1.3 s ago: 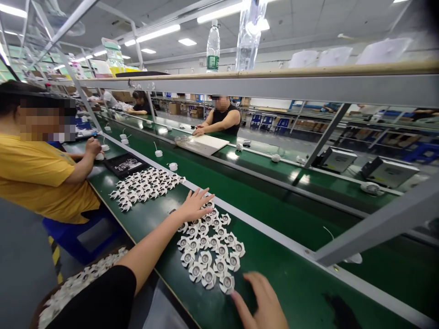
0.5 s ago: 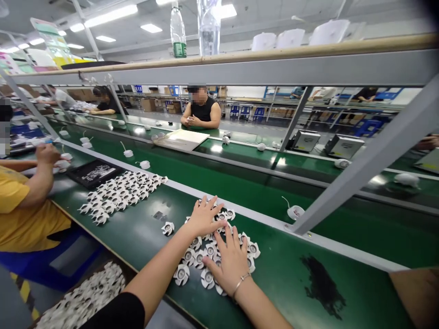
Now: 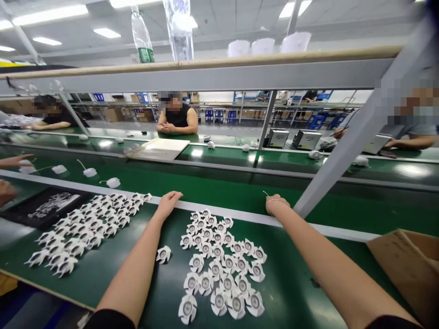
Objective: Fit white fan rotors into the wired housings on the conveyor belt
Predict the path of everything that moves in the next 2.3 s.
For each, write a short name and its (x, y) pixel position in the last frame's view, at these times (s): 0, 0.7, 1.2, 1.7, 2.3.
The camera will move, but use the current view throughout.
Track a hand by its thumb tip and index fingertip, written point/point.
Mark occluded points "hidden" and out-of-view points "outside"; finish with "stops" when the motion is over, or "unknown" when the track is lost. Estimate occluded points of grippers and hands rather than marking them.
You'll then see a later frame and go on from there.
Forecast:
white wired fan housing: (272, 200) (219, 207) (233, 214) (238, 207) (234, 197)
right hand: (259, 195)/(264, 191) (230, 220)/(233, 216) (241, 225)/(236, 212) (240, 218)/(234, 201) (238, 224)/(237, 224)

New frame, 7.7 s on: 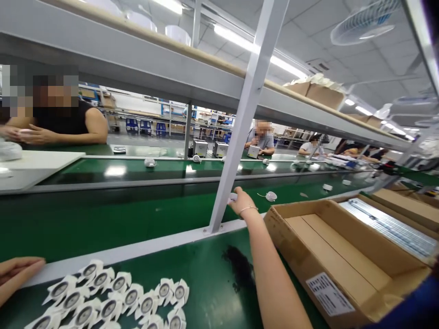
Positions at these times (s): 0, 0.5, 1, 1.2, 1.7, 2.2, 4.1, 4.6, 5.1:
white wired fan housing: (233, 196) (267, 245) (235, 266) (151, 259) (133, 293) (142, 280) (166, 217) stops
white wired fan housing: (271, 196) (271, 196) (271, 196) (271, 196) (271, 196) (271, 196) (271, 196) (243, 189) (179, 262)
right hand: (232, 201)/(235, 191) (273, 272)/(266, 182) (256, 278)/(222, 220) (175, 271)/(170, 233) (165, 299)/(167, 284) (167, 283)/(172, 274) (229, 208)/(224, 197) (238, 189)/(239, 183) (181, 282)/(182, 250)

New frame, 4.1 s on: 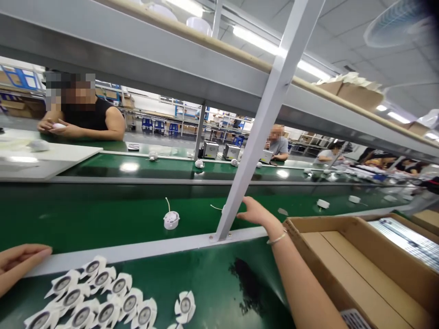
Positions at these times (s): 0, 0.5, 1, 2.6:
white wired fan housing: (225, 210) (248, 197) (183, 274) (192, 285)
right hand: (238, 214)/(233, 202) (249, 195)/(250, 187) (181, 297)/(184, 257) (188, 299)/(175, 279)

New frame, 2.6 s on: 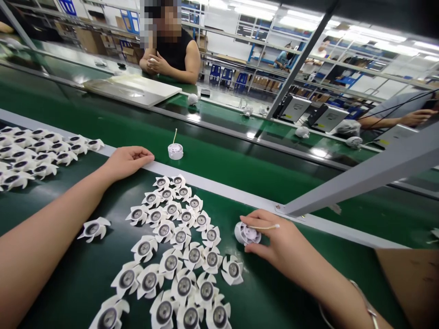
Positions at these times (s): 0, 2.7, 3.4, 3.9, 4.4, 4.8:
white wired fan housing: (248, 233) (178, 158) stops
white wired fan housing: hidden hidden (358, 198) (260, 230) (264, 235) (279, 232)
right hand: (249, 244)/(239, 222) (362, 191)/(374, 186) (358, 193)/(397, 195) (253, 251)/(257, 237) (268, 232)/(262, 227) (281, 214)/(254, 224)

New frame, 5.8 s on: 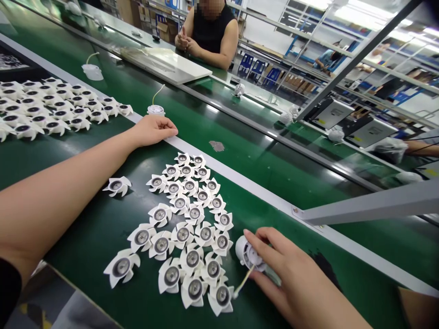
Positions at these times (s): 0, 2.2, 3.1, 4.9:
white wired fan housing: (251, 253) (231, 146) stops
white wired fan housing: hidden hidden (429, 262) (249, 293)
right hand: (256, 266)/(240, 234) (412, 211)/outside unknown

